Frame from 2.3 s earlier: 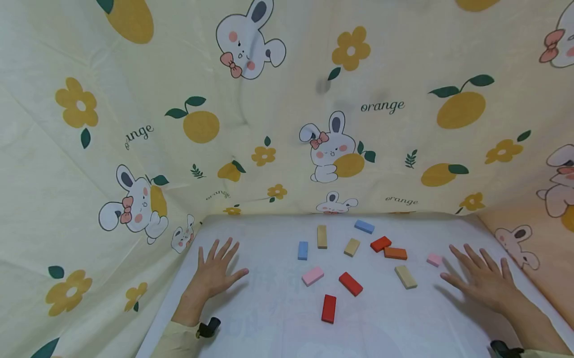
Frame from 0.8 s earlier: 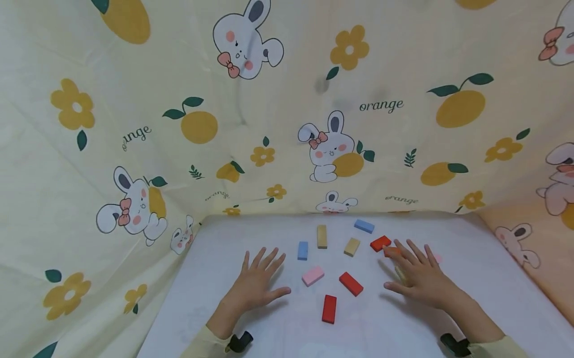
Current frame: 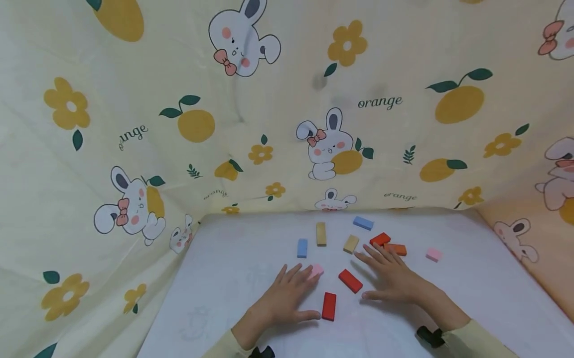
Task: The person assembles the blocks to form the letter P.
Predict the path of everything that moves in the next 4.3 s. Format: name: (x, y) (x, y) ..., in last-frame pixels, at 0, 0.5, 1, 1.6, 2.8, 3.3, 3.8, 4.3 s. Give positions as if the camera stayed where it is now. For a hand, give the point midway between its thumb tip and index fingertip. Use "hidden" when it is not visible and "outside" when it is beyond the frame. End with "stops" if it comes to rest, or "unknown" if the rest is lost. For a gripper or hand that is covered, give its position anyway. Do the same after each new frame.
red block: (329, 306) (329, 306) (330, 309) (329, 309) (328, 322) stops
red block: (351, 280) (351, 280) (350, 282) (351, 283) (335, 295) (332, 296) stops
left hand: (327, 293) (334, 304) (333, 307) (331, 309) (329, 322) stops
right hand: (363, 275) (354, 280) (355, 284) (357, 283) (343, 295) (341, 296) stops

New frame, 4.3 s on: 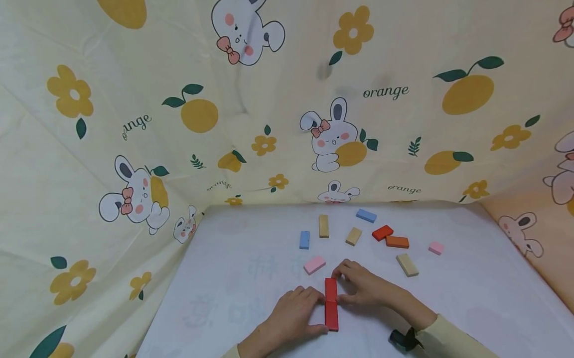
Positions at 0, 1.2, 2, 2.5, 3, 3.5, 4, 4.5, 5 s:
pink block: (315, 265) (315, 265) (313, 263) (313, 261) (317, 259) (325, 260) (329, 266) (330, 270) (329, 271)
left hand: (331, 315) (333, 307) stops
right hand: (339, 289) (329, 267) (326, 259) (318, 265) (323, 262) (332, 261) (337, 267) stops

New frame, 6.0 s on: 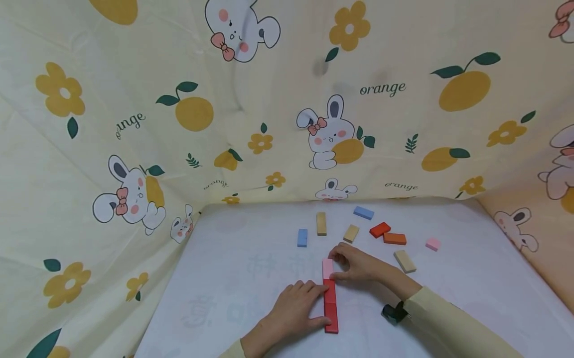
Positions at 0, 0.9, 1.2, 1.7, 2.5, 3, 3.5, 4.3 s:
blue block: (302, 237) (302, 237) (302, 237) (302, 237) (303, 238) (311, 241) (322, 246) (326, 250)
right hand: (334, 268) (330, 249) (323, 243) (313, 237) (310, 239) (319, 241) (331, 246) (335, 250)

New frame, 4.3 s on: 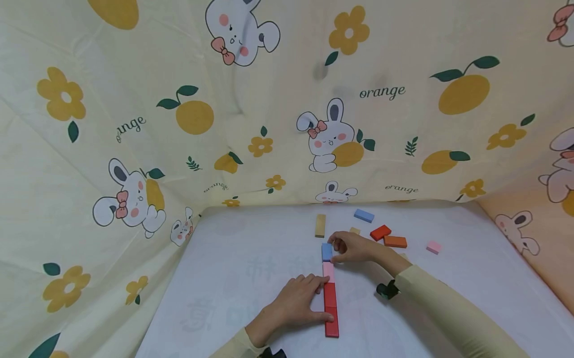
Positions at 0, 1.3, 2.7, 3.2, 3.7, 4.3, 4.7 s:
right hand: (335, 253) (333, 252) (330, 234) (327, 226) (327, 224) (327, 226) (331, 227)

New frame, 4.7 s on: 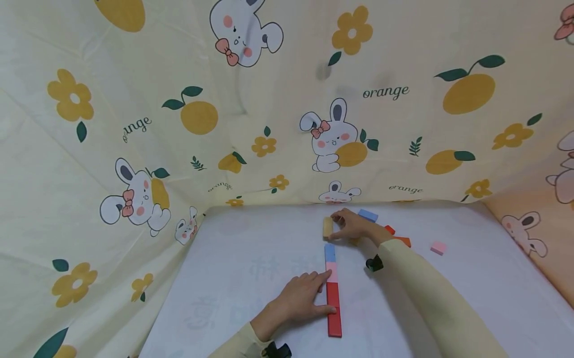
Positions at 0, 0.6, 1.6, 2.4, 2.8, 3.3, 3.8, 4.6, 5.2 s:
natural wood block: (355, 235) (355, 235) (355, 235) (355, 235) (355, 235) (355, 237) (354, 236) (346, 225) (344, 225)
right hand: (335, 227) (336, 231) (335, 232) (346, 227) (360, 232) (360, 234) (359, 234) (352, 224) (350, 224)

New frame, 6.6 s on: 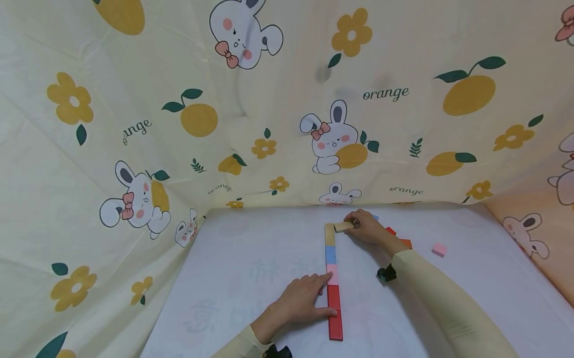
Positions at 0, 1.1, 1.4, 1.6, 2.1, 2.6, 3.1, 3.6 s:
blue block: (376, 218) (366, 216) (367, 217) (366, 219) (364, 225) stops
right hand: (349, 226) (373, 218) (373, 220) (372, 221) (370, 226) stops

